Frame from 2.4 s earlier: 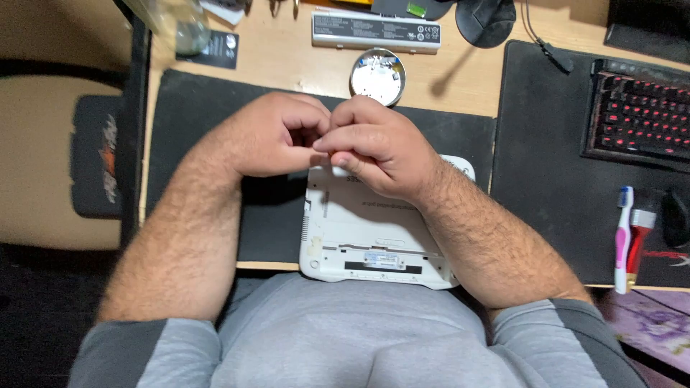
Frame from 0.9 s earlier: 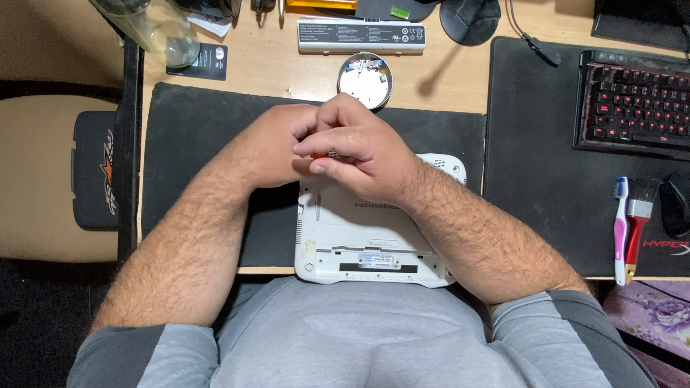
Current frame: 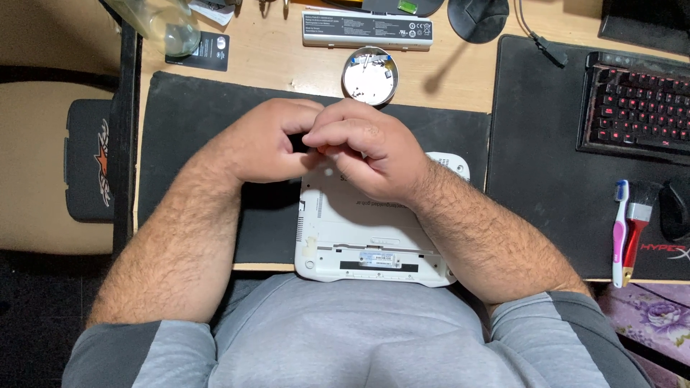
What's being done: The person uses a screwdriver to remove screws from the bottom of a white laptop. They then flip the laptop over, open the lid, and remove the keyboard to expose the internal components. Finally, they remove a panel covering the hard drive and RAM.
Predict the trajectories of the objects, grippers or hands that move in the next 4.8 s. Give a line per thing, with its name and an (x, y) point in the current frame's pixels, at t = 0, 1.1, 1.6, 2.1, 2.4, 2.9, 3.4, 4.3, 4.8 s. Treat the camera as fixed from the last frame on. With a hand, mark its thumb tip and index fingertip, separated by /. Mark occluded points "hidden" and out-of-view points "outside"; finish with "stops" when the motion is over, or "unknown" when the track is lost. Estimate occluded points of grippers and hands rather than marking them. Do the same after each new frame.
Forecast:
orange-handled screwdriver: (323, 149) (329, 151) (333, 149) (325, 146) (328, 144) (328, 147) (328, 148) (335, 129) (352, 118)
left hand: (329, 161)/(320, 152) (330, 161)/(310, 152) (327, 161)/(312, 148) (328, 162)/(311, 146) (321, 159)/(316, 150) (327, 158)/(312, 146) (330, 162)/(318, 147) (306, 147)/(311, 140) (320, 139)/(322, 138)
right hand: (325, 144)/(304, 140) (320, 149)/(302, 142) (321, 150)/(308, 143) (316, 159)/(301, 135) (328, 142)/(304, 131) (321, 147)/(308, 136) (313, 156)/(303, 140) (324, 136)/(310, 115) (345, 126)/(334, 94)

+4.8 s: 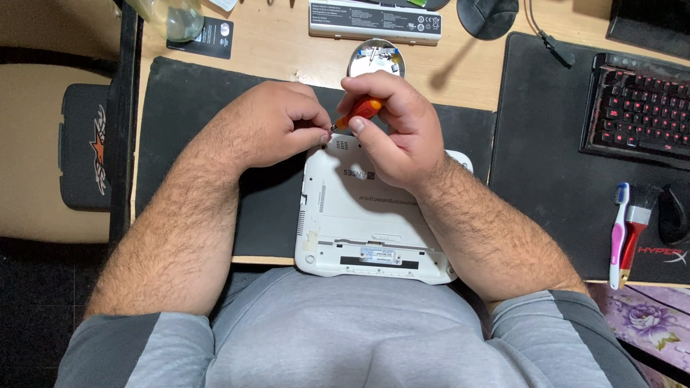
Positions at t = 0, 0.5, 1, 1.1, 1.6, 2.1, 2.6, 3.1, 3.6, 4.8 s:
white laptop: (377, 210) (377, 210) (377, 210) (377, 210) (375, 209) (377, 210) (372, 208) (372, 191) (369, 196) (356, 200)
orange-handled screwdriver: (362, 111) (369, 116) (376, 118) (399, 94) (400, 87) (418, 73) (509, 180) (470, 257) (453, 248) (357, 260)
left hand: (326, 132)/(327, 131) (338, 123)/(335, 131) (350, 117)/(344, 124) (343, 121)/(342, 122) (351, 165)/(355, 141) (364, 195)/(375, 145) (364, 167)/(331, 146) (357, 148)/(328, 133) (359, 172)/(352, 130) (367, 176)/(353, 129)
right hand: (354, 120)/(345, 86) (345, 127)/(342, 111) (357, 114)/(355, 115) (378, 90)/(377, 86) (386, 89)/(383, 80) (399, 73)/(398, 67) (524, 204)/(517, 170) (456, 264)/(449, 246) (431, 242)/(435, 242) (338, 261)/(337, 254)

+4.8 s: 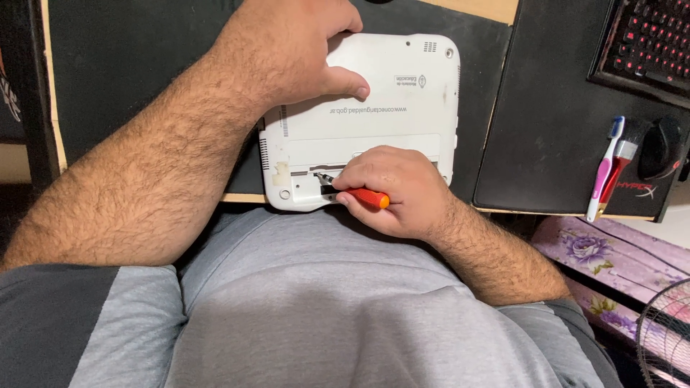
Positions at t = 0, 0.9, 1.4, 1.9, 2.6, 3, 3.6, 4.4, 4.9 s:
white laptop: (361, 121) (366, 123) (377, 123) (435, 155) (373, 157) (375, 147) (375, 146) (375, 148) (389, 149)
orange-handled screwdriver: (359, 194) (470, 168) (481, 130) (551, 141) (477, 150) (477, 144) (482, 169) (486, 165) (497, 153)
left hand: (366, 97)/(351, 34) (359, 81)/(346, 29) (317, 137)/(249, 39) (286, 200)/(322, 133) (318, 207)/(300, 133) (325, 220)/(331, 119) (287, 221)/(316, 168) (282, 208)/(294, 154) (285, 226)/(297, 125)
right hand: (338, 195)/(336, 187) (445, 158)/(434, 151) (452, 143)/(488, 95) (573, 160)/(573, 124) (439, 183)/(496, 125) (429, 189)/(493, 118) (437, 221)/(478, 144) (442, 218)/(480, 140) (453, 225)/(492, 137)

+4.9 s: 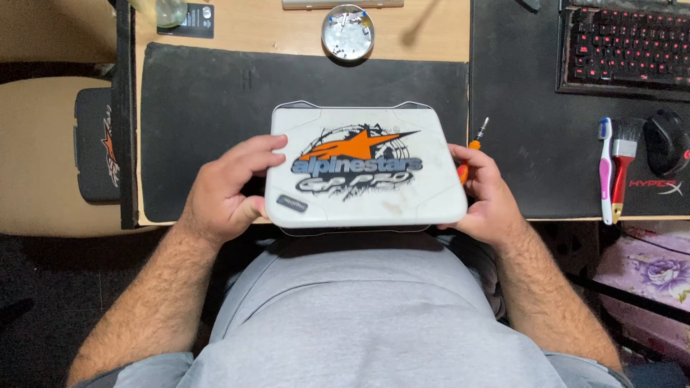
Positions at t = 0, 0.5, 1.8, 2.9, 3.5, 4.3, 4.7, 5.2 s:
white laptop: (361, 168) (357, 132) stops
left hand: (270, 221)/(282, 154) (259, 9)/(265, 67) (328, 157)/(309, 144) (311, 144)/(315, 141) (296, 141)/(296, 138) (302, 141)/(311, 137) (295, 137)/(300, 135) (282, 123)/(291, 111)
right hand: (436, 230)/(458, 151) (424, 219)/(446, 158) (625, 143)/(651, 117) (599, 118)/(613, 84) outside unknown

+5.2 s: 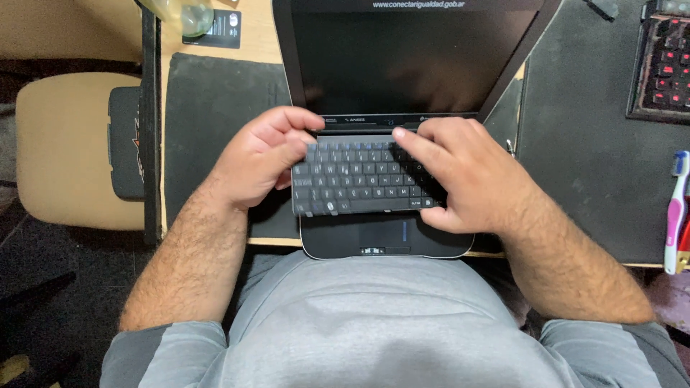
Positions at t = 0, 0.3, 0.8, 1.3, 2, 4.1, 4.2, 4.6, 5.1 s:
black laptop keyboard: (375, 178) (370, 145) (372, 146) (374, 148) outside hidden hidden hidden (642, 177)
left hand: (308, 142)/(318, 126) (306, 167)/(310, 160) (372, 176)/(372, 173) (374, 187)/(378, 171) (268, 47)/(298, 25) (298, 62)/(323, 42) (298, 61)/(323, 42) (286, 58)/(325, 67) (285, 61)/(307, 90)
right hand: (426, 201)/(400, 132) (414, 185)/(413, 116) (410, 181)/(411, 121) (410, 179)/(416, 124) (586, 149)/outside unknown

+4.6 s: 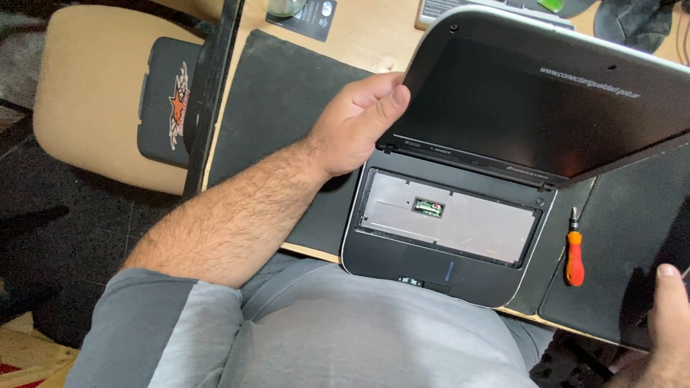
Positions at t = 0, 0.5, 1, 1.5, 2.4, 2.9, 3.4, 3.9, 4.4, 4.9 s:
white laptop: (461, 179) (461, 182) (458, 180) (458, 177) (449, 171) (449, 171) (457, 177) stops
black laptop keyboard: hidden (680, 268) (679, 263) outside (683, 280) outside outside stops
silver metal cover panel: (448, 217) (448, 217) (448, 217) (448, 217) (448, 217) (448, 217) (448, 215) (452, 215) (448, 215) (463, 283)
left hand: (402, 90)/(429, 101) (401, 93)/(403, 120) (398, 93)/(399, 121) (401, 90)/(417, 93) (386, 77)/(380, 93) (392, 78)/(381, 95) (413, 236)/(418, 217) (435, 239)/(421, 206) (410, 241)/(427, 208) (464, 299)/(487, 270)

